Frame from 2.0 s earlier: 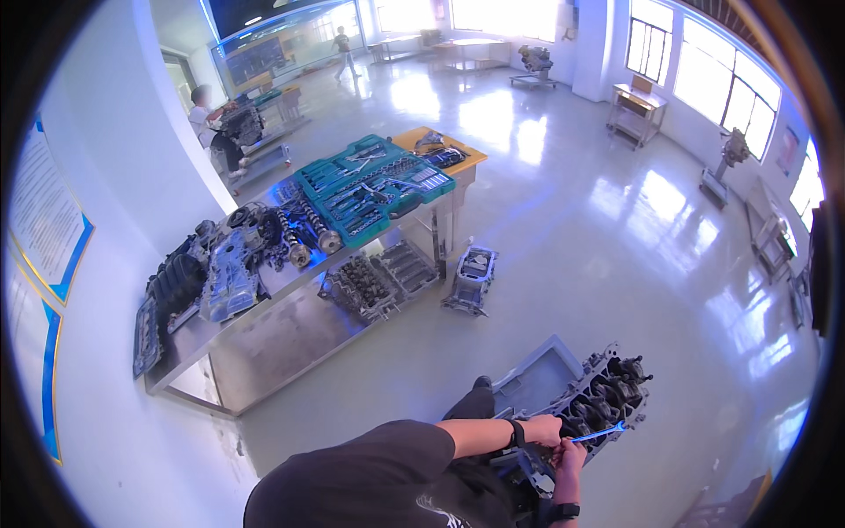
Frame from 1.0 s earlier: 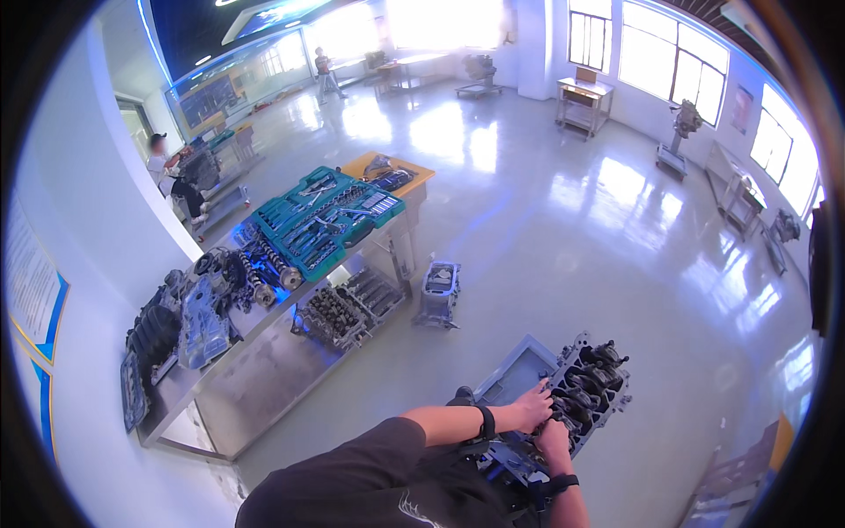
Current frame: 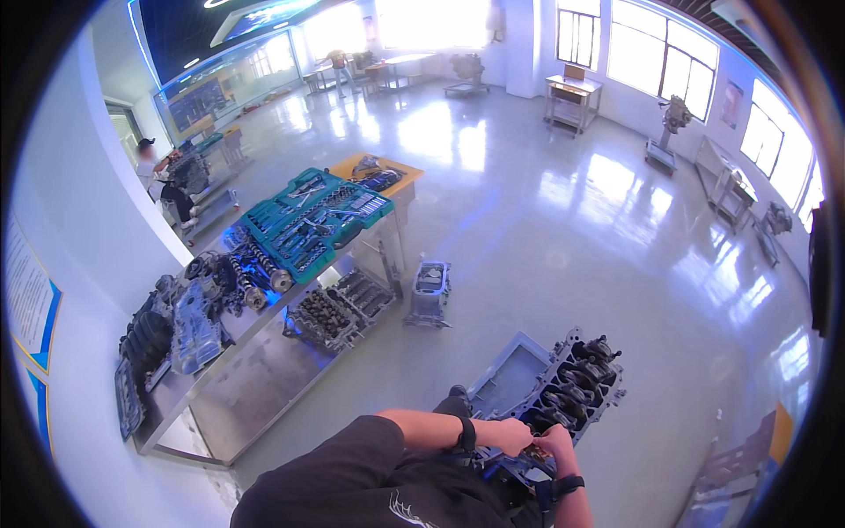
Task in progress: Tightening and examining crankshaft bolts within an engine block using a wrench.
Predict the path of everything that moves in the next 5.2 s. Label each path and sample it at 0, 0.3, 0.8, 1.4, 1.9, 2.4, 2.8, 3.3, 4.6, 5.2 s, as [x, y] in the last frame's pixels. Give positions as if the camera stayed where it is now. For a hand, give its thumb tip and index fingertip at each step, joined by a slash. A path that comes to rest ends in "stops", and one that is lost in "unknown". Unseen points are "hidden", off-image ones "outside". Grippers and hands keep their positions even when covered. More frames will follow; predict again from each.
silver combination wrench: [511, 445] [511, 463] [509, 463] [535, 463] [556, 462] [558, 464] [564, 467] [577, 438] [500, 427] [521, 439]
left hand: [513, 445]/[513, 442] [521, 446]/[520, 444] [521, 444]/[517, 450] [521, 419]/[525, 422] [555, 433]/[555, 433] [548, 453]/[548, 448] [550, 454]/[551, 448] [563, 438]/[562, 433] [512, 421]/[512, 429] [533, 429]/[533, 434]
right hand: [535, 436]/[541, 441] [534, 437]/[543, 441] [534, 433]/[546, 432] [529, 434]/[531, 434] [529, 427]/[532, 424] [518, 443]/[522, 432] [514, 450]/[520, 439] [521, 449]/[527, 438] [501, 449]/[500, 450] [522, 458]/[513, 469]

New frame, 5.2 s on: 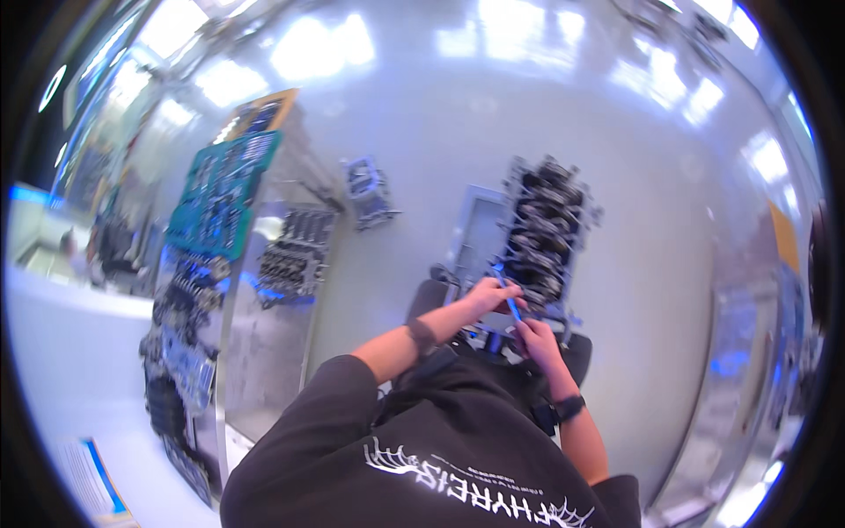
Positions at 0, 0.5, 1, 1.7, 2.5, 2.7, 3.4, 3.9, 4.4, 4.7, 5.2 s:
silver combination wrench: [508, 297] [499, 305] [493, 296] [492, 294] [499, 316] [508, 320] [555, 284] [489, 251] [499, 302] [529, 330] [509, 325]
left hand: [515, 281]/[518, 286] [483, 309]/[489, 305] [485, 295]/[495, 284] [484, 297]/[496, 284] [507, 307]/[506, 294] [514, 303]/[511, 286] [520, 278]/[525, 279] [482, 264]/[488, 256] [483, 282]/[490, 278] [488, 280]/[497, 275] [509, 282]/[520, 278]
right hand: [519, 317]/[516, 332] [527, 285]/[519, 291] [512, 313]/[504, 310] [555, 316]/[548, 315] [505, 326]/[498, 333] [509, 331]/[503, 333] [582, 275]/[573, 273] [506, 259]/[498, 266] [515, 280]/[505, 276] [526, 296]/[533, 271] [517, 286]/[505, 290]

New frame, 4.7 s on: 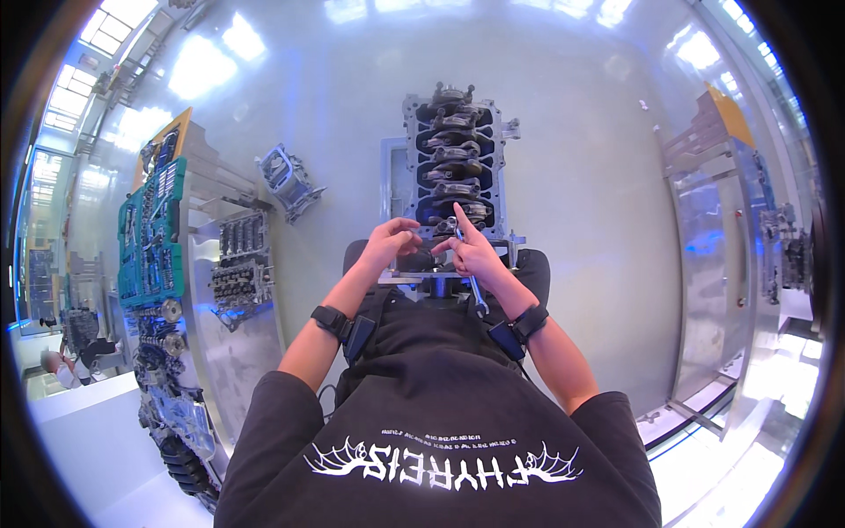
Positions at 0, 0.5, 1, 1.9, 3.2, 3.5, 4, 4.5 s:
silver combination wrench: [469, 268] [449, 268] [447, 267] [465, 233] [489, 238] [490, 234] [476, 197] [463, 186]
left hand: [410, 230]/[419, 222] [434, 225]/[446, 217] [440, 217]/[446, 215] [446, 218]/[449, 217] [444, 221]/[453, 220] [444, 221]/[453, 219] [445, 224]/[450, 216] [449, 222]/[443, 215]
right hand: [453, 234]/[455, 206] [445, 226]/[433, 235] [444, 227]/[434, 234] [452, 232]/[462, 230] [488, 262]/[485, 256] [511, 251]/[505, 242] [476, 198]/[471, 198] [447, 217]/[447, 221]

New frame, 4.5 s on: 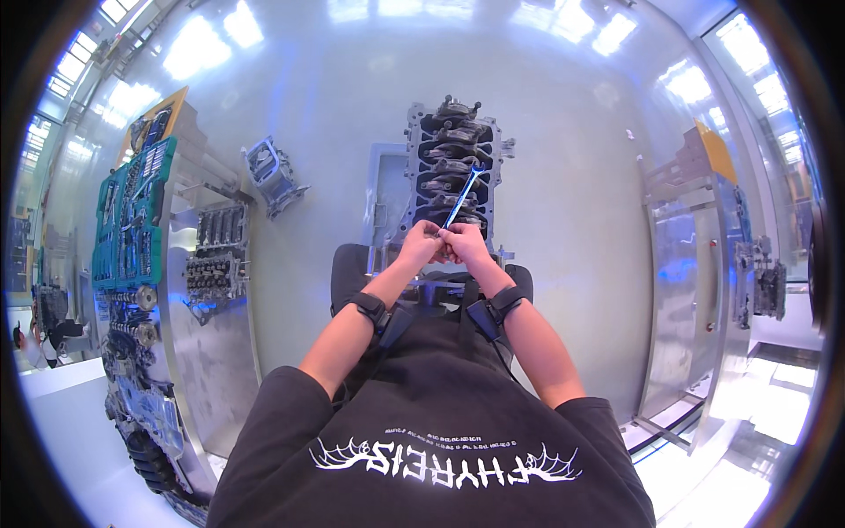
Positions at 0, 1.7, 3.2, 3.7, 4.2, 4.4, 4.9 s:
silver combination wrench: [461, 199] [429, 258] [481, 247] [483, 243] [483, 226] [464, 204] [441, 195]
left hand: [444, 232]/[438, 225] [431, 261]/[422, 259] [464, 274]/[474, 259] [461, 271]/[469, 259] [459, 269]/[467, 258] [455, 267]/[456, 265] [412, 212]/[417, 209]
right hand: [442, 228]/[442, 232] [449, 235]/[457, 234] [440, 232]/[455, 227] [442, 233]/[456, 225] [445, 233]/[456, 226] [449, 230]/[456, 214] [444, 232]/[446, 174]

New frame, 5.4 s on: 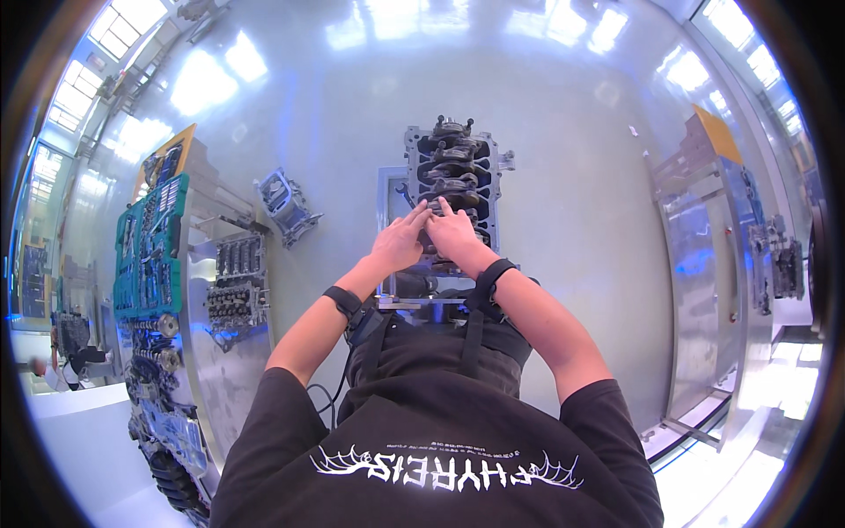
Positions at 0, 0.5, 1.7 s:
silver combination wrench: [417, 211] [411, 226] [466, 279]
left hand: [414, 236]/[425, 205] [411, 240]/[412, 219] [453, 291]/[463, 283]
right hand: [437, 234]/[429, 209] [447, 243]/[449, 229] [444, 250]/[458, 239]

